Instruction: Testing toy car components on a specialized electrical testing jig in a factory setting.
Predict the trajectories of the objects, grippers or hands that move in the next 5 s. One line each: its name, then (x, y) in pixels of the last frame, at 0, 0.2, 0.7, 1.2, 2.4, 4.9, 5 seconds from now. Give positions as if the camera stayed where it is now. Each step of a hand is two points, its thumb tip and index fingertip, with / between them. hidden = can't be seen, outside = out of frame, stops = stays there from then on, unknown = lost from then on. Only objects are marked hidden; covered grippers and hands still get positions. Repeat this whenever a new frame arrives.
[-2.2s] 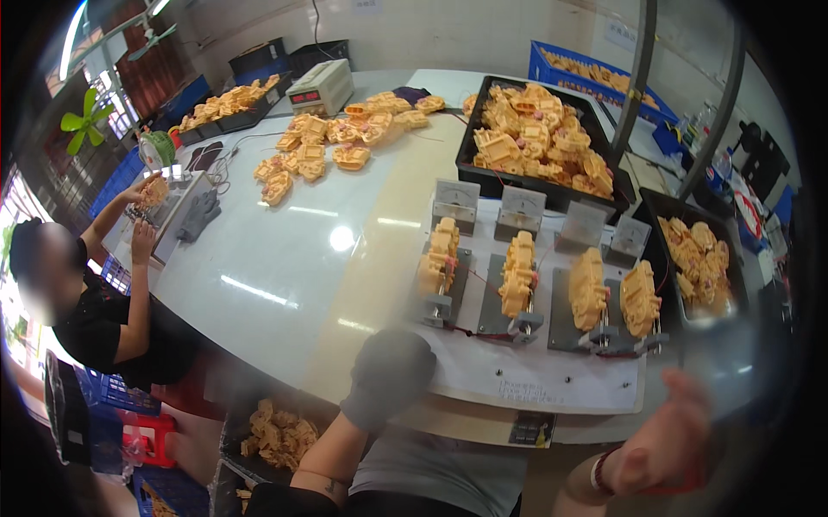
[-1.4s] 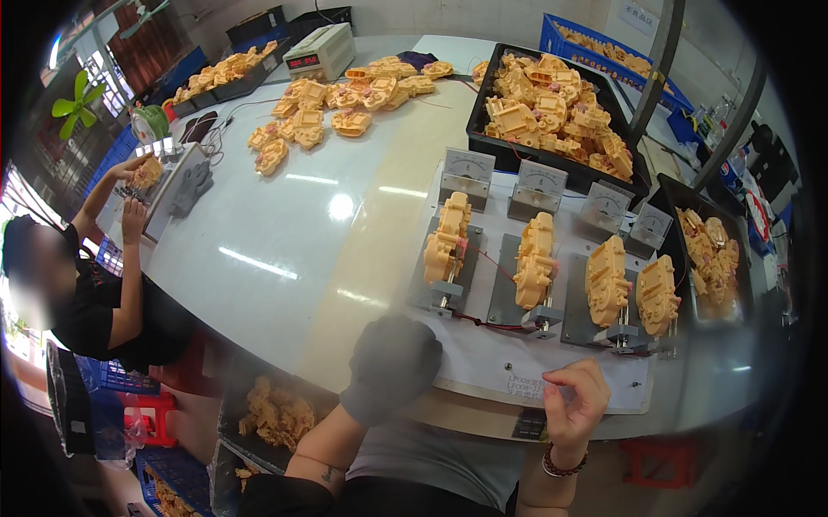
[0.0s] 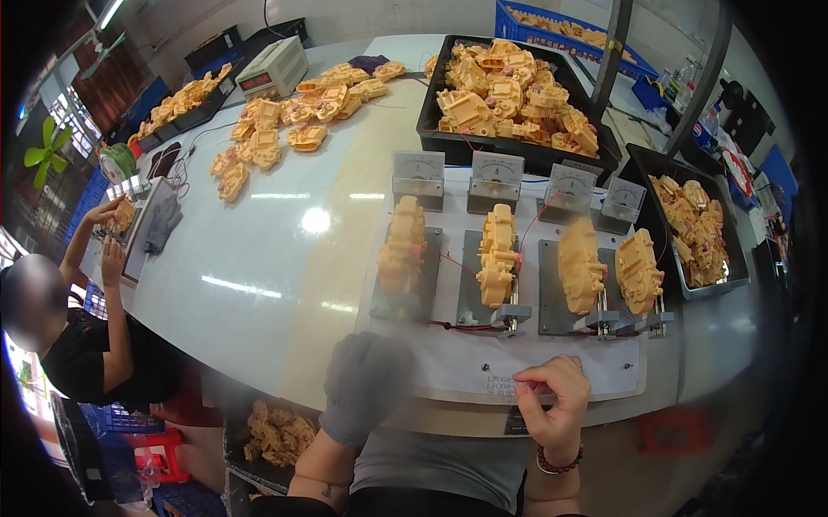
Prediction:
right hand: (521, 386)/(524, 381) (519, 385)/(522, 380) (517, 384)/(519, 378) (513, 374)/(524, 363) (473, 382)/(477, 375) stops

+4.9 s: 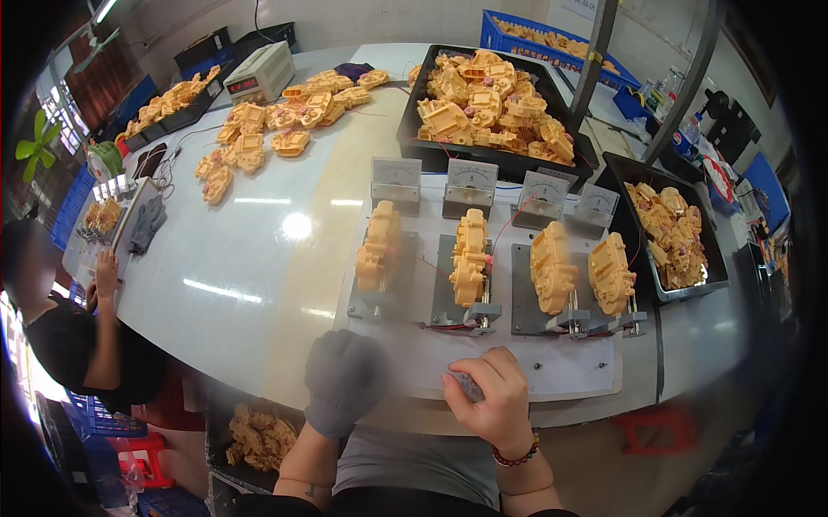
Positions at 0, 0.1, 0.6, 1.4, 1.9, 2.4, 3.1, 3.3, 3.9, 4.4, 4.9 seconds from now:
left hand: (373, 354)/(370, 354) (373, 354)/(371, 354) (373, 352)/(370, 354) (370, 354)/(368, 353) (370, 354)/(369, 352) (370, 354)/(370, 352) (374, 354)/(373, 352) (375, 354)/(374, 352) (371, 355)/(370, 353) (358, 352)/(355, 347) (347, 350)/(343, 336)
right hand: (450, 377)/(457, 372) (451, 377)/(458, 371) (450, 376)/(457, 371) (449, 377)/(458, 373) (450, 377)/(459, 372) (451, 377)/(459, 373) (452, 384)/(460, 376) (455, 395)/(464, 386) (452, 385)/(459, 379) (509, 474)/(518, 482) outside

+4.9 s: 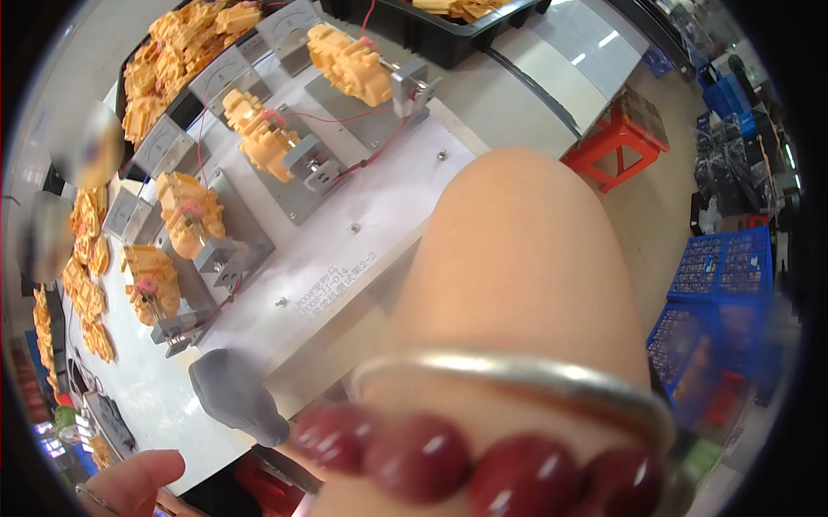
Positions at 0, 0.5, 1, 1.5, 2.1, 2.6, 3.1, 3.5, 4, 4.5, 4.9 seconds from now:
left hand: (230, 367)/(219, 359) (235, 360)/(230, 361) (249, 344)/(239, 350) (246, 358)/(240, 359) (243, 361)/(238, 363) (249, 360)/(245, 363) (249, 360)/(244, 363) (248, 361)/(243, 363) (245, 360)/(234, 360) stops
right hand: outside outside/(342, 516) (311, 373)/(307, 354) (309, 363)/(304, 354) unknown

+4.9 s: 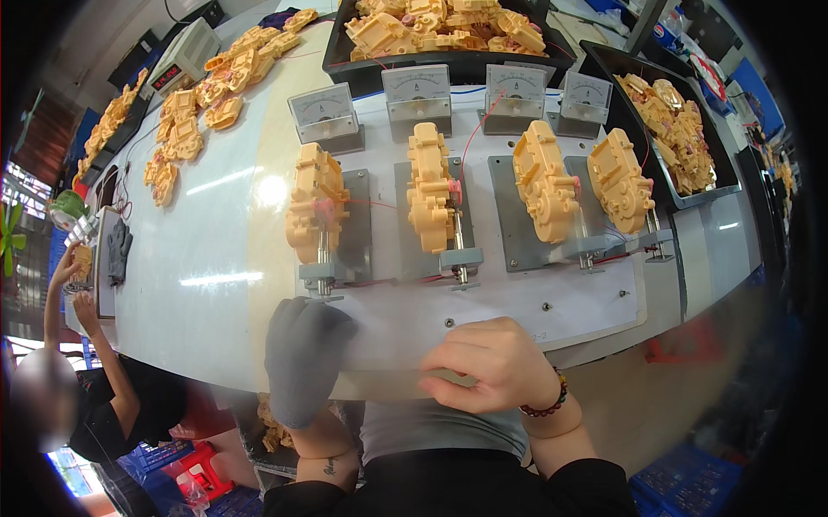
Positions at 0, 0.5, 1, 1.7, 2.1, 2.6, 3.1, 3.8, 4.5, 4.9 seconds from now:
yellow plastic toy gearbox: (316, 203) (316, 203) (316, 203) (316, 203) (316, 203) (316, 203) (79, 223) hidden hidden hidden
left hand: (343, 331)/(334, 325) (347, 332)/(342, 332) (348, 332)/(343, 332) (342, 328)/(339, 324) (347, 328)/(341, 327) (322, 316)/(320, 314) (85, 245)/(86, 209) (216, 381)/(212, 381) (439, 333)/(444, 320) (438, 342)/(443, 324)
right hand: (427, 383)/(437, 371) (427, 378)/(434, 370) (426, 377)/(433, 369) (427, 379)/(434, 371) (426, 378)/(436, 370) (351, 368)/(344, 311) (342, 355)/(327, 292) (497, 338)/(496, 324) (495, 329)/(498, 324) (492, 337)/(493, 335)

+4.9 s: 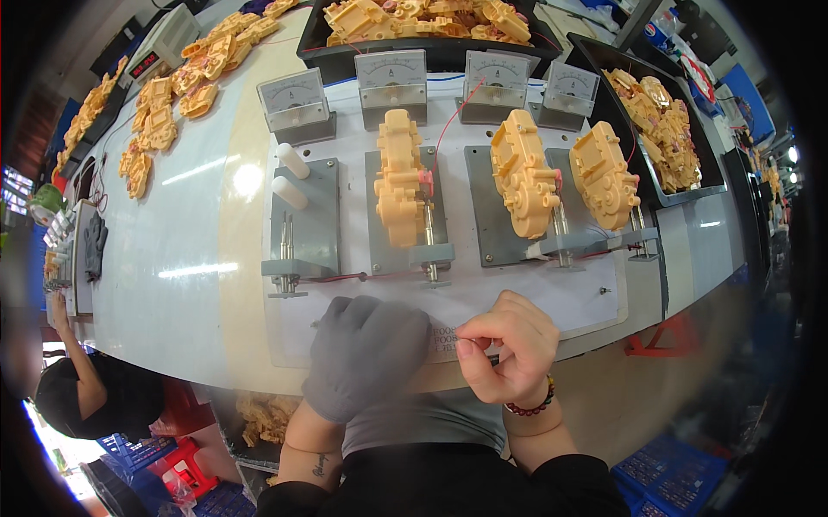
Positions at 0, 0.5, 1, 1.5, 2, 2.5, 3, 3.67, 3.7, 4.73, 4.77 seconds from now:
yellow plastic toy gearbox: (400, 178) (400, 178) (400, 178) (400, 178) (400, 178) (400, 178) (400, 178) (400, 178) (400, 178) outside outside

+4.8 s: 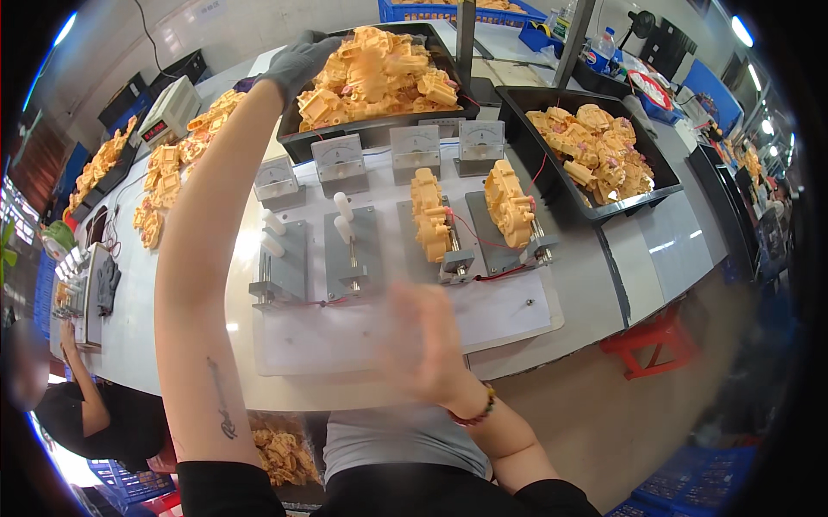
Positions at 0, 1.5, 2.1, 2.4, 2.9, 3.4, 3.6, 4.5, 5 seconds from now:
yellow plastic toy gearbox: (431, 215) (431, 215) (431, 215) (431, 215) (431, 215) (407, 129) (89, 308) hidden hidden
left hand: (341, 38)/(336, 42) (318, 352)/(311, 349) (319, 347)/(316, 350) (319, 346)/(316, 349) (315, 345)/(312, 346) (448, 178)/(429, 163) (117, 361)/(110, 335) (281, 347)/(268, 345) (329, 324)/(314, 324)
right hand: (391, 347)/(394, 291) (464, 329)/(463, 321) (460, 323)/(462, 313) (459, 321)/(461, 314) (459, 319)/(471, 292) (467, 311)/(475, 281) (543, 303)/(558, 277) (555, 270)/(558, 269) (557, 278)/(561, 278)

